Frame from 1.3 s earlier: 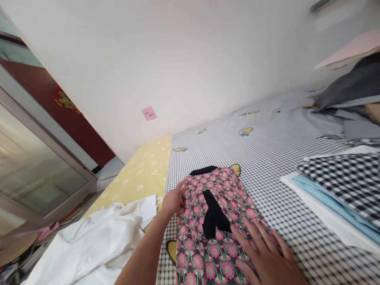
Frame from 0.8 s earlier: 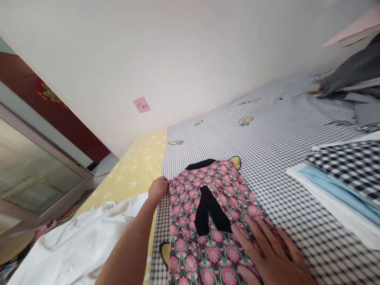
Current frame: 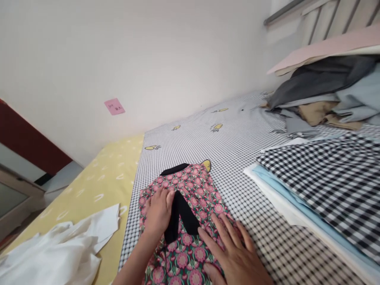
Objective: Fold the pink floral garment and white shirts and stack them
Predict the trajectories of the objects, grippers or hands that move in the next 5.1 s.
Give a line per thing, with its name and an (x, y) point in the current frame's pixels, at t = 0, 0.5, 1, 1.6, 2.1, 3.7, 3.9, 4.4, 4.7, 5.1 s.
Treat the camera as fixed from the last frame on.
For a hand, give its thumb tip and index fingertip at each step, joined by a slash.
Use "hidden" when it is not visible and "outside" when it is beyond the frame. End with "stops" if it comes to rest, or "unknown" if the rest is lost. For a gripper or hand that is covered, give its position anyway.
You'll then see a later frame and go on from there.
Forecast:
pink floral shirt: (184, 257) (188, 254) (188, 255) outside outside outside outside outside (199, 279) outside
left hand: (172, 194)/(173, 194) (175, 197)/(177, 185) (203, 192)/(201, 179) outside/(218, 250) unknown
right hand: (209, 260)/(200, 228) (210, 258)/(205, 222) (210, 259)/(201, 227) (214, 254)/(202, 233) outside unknown

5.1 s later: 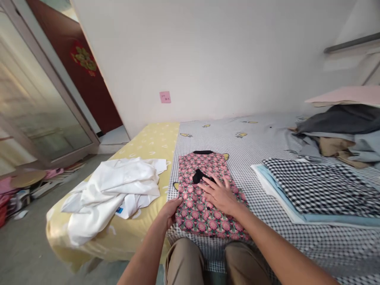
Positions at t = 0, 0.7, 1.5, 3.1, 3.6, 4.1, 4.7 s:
left hand: (187, 195)/(188, 199) (190, 224)/(189, 220) (181, 196)/(180, 203) (198, 189)/(197, 179) stops

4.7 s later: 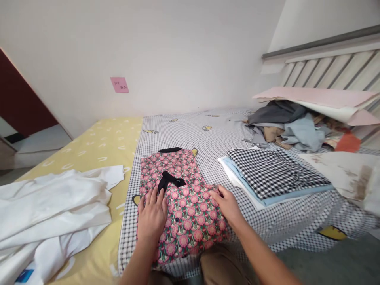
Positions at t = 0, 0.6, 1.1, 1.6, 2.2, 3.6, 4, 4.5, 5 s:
left hand: (164, 200)/(162, 189) (162, 200)/(161, 190) (161, 203)/(162, 192) (121, 275)/(130, 250) (135, 262)/(151, 231) (152, 177)/(154, 180) (152, 180)/(154, 183) (143, 180)/(157, 185) (147, 223)/(138, 212)
right hand: (210, 191)/(213, 198) (199, 190)/(193, 178) (184, 204)/(180, 193) (225, 237)/(213, 212) (219, 233)/(205, 216) (195, 174)/(194, 176) (189, 173)/(187, 159) (180, 187)/(177, 177) unknown

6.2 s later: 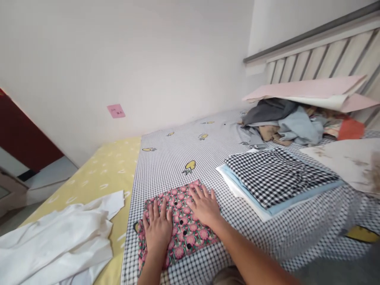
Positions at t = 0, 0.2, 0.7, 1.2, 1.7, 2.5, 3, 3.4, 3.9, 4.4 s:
left hand: (168, 212)/(163, 200) (169, 211)/(163, 199) (168, 212)/(163, 201) (166, 212)/(163, 202) (156, 236)/(156, 221) (178, 228)/(174, 211) (180, 231)/(175, 215) (180, 231)/(175, 215) (185, 232)/(176, 216) (155, 248)/(149, 232)
right hand: (187, 200)/(188, 188) (194, 203)/(195, 190) (219, 225)/(215, 207) (192, 223)/(188, 207) (191, 224)/(188, 208) (188, 223)/(185, 207) (182, 209)/(180, 196) (181, 194)/(182, 183) (203, 221)/(195, 208) (211, 227)/(203, 212)

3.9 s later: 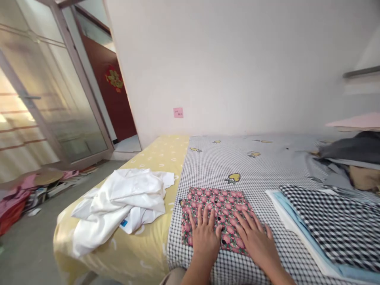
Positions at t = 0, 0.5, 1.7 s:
left hand: (221, 225)/(215, 209) (194, 222)/(190, 209) (188, 215)/(188, 205)
right hand: (238, 228)/(233, 213) (247, 237)/(240, 221) (245, 229)/(241, 216)

